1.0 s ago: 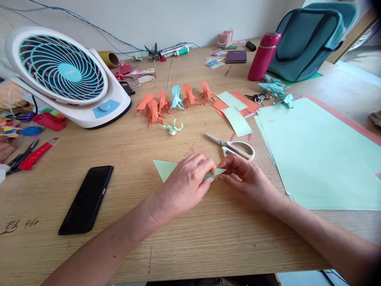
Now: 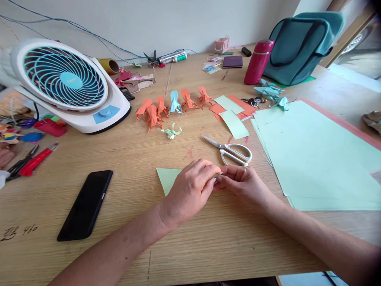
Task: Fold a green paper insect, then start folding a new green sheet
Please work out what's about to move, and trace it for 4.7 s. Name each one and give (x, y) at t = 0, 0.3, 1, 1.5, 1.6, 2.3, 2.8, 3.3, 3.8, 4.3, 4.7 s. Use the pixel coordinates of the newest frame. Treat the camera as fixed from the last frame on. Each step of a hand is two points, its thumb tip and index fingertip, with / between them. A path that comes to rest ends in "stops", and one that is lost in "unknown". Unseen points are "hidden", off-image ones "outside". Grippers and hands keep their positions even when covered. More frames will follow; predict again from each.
light green folded paper triangle: (170, 179) (171, 178) (169, 176) (169, 176) (169, 176) (168, 174) (202, 183) (195, 182) (194, 178) (193, 180) (187, 191)
left hand: (210, 178)/(222, 177) (211, 177)/(222, 177) (212, 176)/(217, 177) (213, 175)/(221, 176) (212, 175)/(221, 176) (211, 174)/(216, 177) (202, 174)/(200, 177) (195, 167)/(192, 171) (194, 162)/(189, 167) (193, 164)/(191, 167) (194, 176)/(189, 182)
right hand: (216, 176)/(211, 178) (217, 177)/(211, 179) (216, 176)/(215, 179) (216, 176)/(213, 179) (216, 176)/(213, 180) (216, 176)/(213, 180) (220, 171)/(216, 174) (224, 163)/(222, 170) (228, 162)/(226, 169) (224, 164)/(226, 172) (227, 184)/(229, 190)

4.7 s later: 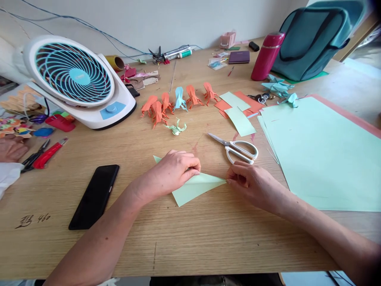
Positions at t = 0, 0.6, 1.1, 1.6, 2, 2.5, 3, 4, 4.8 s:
light green folded paper triangle: (192, 187) (194, 192) (196, 189) (197, 188) (209, 186) (205, 187) (202, 188) (195, 187) (193, 187)
left hand: (199, 171)/(194, 178) (202, 174)/(198, 179) (203, 173)/(201, 177) (202, 171)/(201, 176) (201, 179)/(215, 177) (206, 174)/(200, 179) (206, 175)/(199, 176) (203, 171)/(197, 172) (196, 166)/(192, 168)
right hand: (232, 181)/(234, 187) (229, 185)/(229, 191) (247, 216)/(232, 207) (246, 209)/(230, 199) (241, 208)/(228, 198) (241, 207)/(226, 198) (234, 202)/(223, 190) (231, 201)/(222, 195) (231, 201)/(219, 188)

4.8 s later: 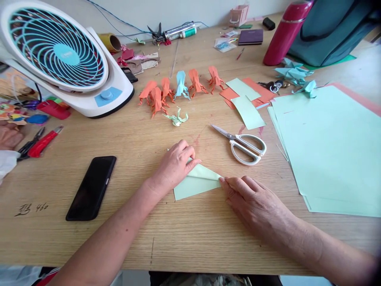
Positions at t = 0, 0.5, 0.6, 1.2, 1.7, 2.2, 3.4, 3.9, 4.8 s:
light green folded paper triangle: (193, 182) (191, 180) (190, 181) (190, 182) (193, 196) (190, 204) (193, 199) (195, 197) (197, 198)
left hand: (197, 160)/(193, 162) (192, 157)/(187, 159) (192, 157)/(187, 159) (194, 170)/(187, 162) (196, 185)/(187, 178) (202, 186)/(192, 184) (204, 183)/(195, 182) (200, 179)/(191, 184) (205, 184)/(200, 181)
right hand: (233, 199)/(221, 184) (228, 195)/(218, 178) (227, 196)/(217, 177) (222, 197)/(216, 179) (225, 198)/(217, 182) (223, 199)/(213, 184) (214, 182)/(216, 188) (216, 184)/(217, 188) (216, 181)/(220, 189)

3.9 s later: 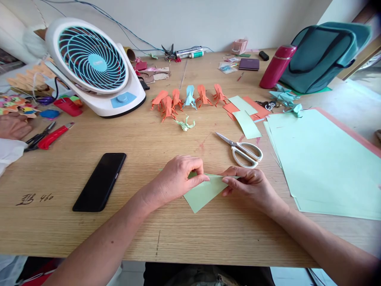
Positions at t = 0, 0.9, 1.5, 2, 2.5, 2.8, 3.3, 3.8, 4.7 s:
left hand: (207, 176)/(199, 180) (211, 181)/(207, 178) (202, 178)/(195, 177) (204, 179)/(197, 178) (204, 175)/(194, 177) (201, 175)/(193, 178) (201, 177)/(190, 178) (197, 173)/(195, 172) (188, 181)/(196, 177)
right hand: (222, 180)/(221, 185) (221, 178)/(224, 186) (225, 173)/(229, 182) (225, 172)/(230, 181) (225, 173)/(231, 182) (224, 176)/(227, 183) (224, 179)/(216, 178) (225, 184)/(205, 181) (223, 183)/(207, 181)

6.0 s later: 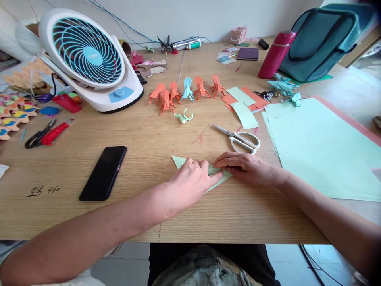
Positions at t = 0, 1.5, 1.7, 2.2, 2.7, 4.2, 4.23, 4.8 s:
light green folded paper triangle: (213, 175) (208, 174) (208, 174) (203, 176) (201, 176) (205, 181) (205, 180) (211, 150)
left hand: (200, 179)/(216, 174) (190, 181)/(210, 175) (186, 181)/(208, 176) (175, 182)/(199, 177) (165, 186)/(191, 179) (196, 173)/(191, 169) (197, 172)/(192, 168) (209, 149)/(203, 152)
right hand: (228, 168)/(213, 170) (238, 169)/(212, 171) (238, 169)/(212, 170) (237, 169)/(212, 171) (234, 170)/(212, 172) (218, 175)/(216, 169) (219, 174)/(218, 172) (224, 157)/(235, 166)

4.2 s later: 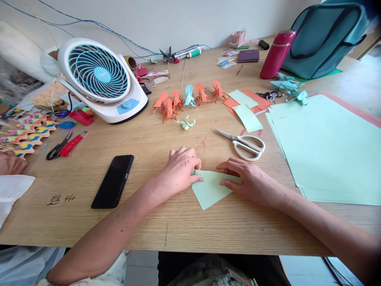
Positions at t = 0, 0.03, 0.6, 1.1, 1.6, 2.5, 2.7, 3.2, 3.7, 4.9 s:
light green folded paper triangle: (210, 187) (210, 186) (214, 156) (225, 179) (220, 167) (204, 148) (203, 147) (199, 145) (199, 145) (196, 140)
left hand: (200, 179)/(195, 175) (201, 178)/(196, 174) (212, 155)/(206, 158) (221, 171)/(211, 174) (218, 159)/(214, 162) (200, 140)/(196, 143) (199, 140)/(194, 143) (194, 137)/(192, 139) (194, 138)/(191, 140) (190, 133)/(186, 136)
right hand: (223, 180)/(220, 175) (223, 180)/(222, 177) (226, 163)/(239, 172) (227, 164)/(245, 173) (223, 173)/(235, 178) (229, 173)/(241, 176) (228, 174)/(242, 177) (228, 172)/(236, 176) (230, 174)/(235, 178) (230, 171)/(234, 173)

